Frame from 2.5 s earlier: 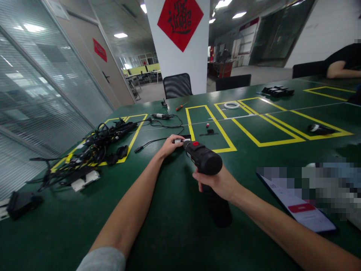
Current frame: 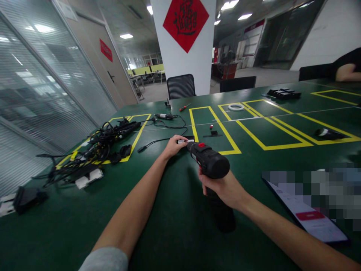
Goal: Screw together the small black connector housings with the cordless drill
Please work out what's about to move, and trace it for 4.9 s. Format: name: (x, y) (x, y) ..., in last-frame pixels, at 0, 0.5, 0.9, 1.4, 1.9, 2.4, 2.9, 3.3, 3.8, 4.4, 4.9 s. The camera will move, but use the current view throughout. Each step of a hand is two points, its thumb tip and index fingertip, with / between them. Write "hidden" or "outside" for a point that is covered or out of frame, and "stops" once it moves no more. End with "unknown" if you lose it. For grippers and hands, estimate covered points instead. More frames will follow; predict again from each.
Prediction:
black and red cordless drill: (212, 166) (209, 166) (211, 165) (212, 165) (213, 166) (210, 166) (209, 167) (207, 167) (209, 168) (208, 167) (204, 167)
right hand: (199, 180)/(199, 177) (195, 179)/(197, 174) (195, 179)/(198, 178) (195, 176)/(197, 172) (197, 176)/(199, 176) (195, 177)/(198, 178) (193, 178)/(196, 177) (190, 180)/(194, 180) (193, 178)/(195, 177) (191, 179)/(197, 177) (192, 183)/(196, 173)

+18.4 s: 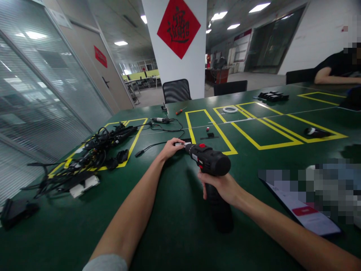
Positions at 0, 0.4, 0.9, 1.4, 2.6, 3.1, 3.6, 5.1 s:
right hand: (197, 176)/(201, 180) (197, 176)/(201, 182) (196, 176)/(199, 181) (196, 177)/(200, 180) (195, 175)/(196, 165) (198, 174)/(197, 167) (199, 174)/(200, 158) (195, 175)/(197, 177)

